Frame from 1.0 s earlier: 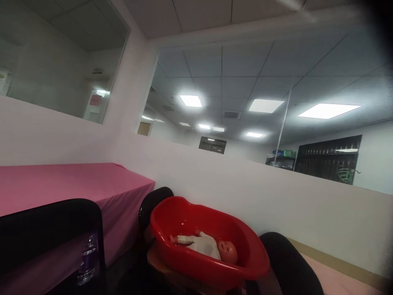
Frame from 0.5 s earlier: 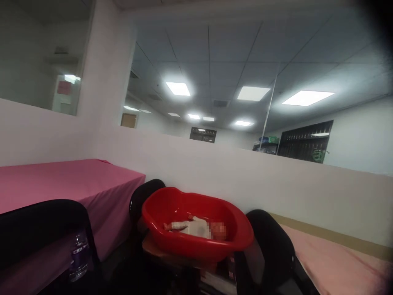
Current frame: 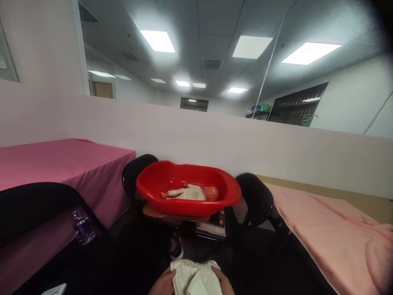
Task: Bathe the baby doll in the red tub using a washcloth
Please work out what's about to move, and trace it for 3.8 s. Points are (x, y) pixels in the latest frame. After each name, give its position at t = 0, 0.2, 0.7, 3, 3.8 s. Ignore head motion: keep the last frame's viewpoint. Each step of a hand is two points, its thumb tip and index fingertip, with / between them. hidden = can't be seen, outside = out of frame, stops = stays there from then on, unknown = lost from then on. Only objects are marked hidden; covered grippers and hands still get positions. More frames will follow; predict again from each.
white patterned washcloth: (195, 277) (197, 280) (203, 197) (192, 204) (192, 204)
left hand: (178, 267)/(181, 265) (175, 266)/(180, 265) (178, 231)/(176, 228) (157, 238)/(159, 235) (154, 271)/(160, 274)
right hand: (211, 263)/(207, 268) (211, 268)/(205, 268) (227, 233)/(221, 224) (216, 234)/(216, 233) (209, 279)/(205, 280)

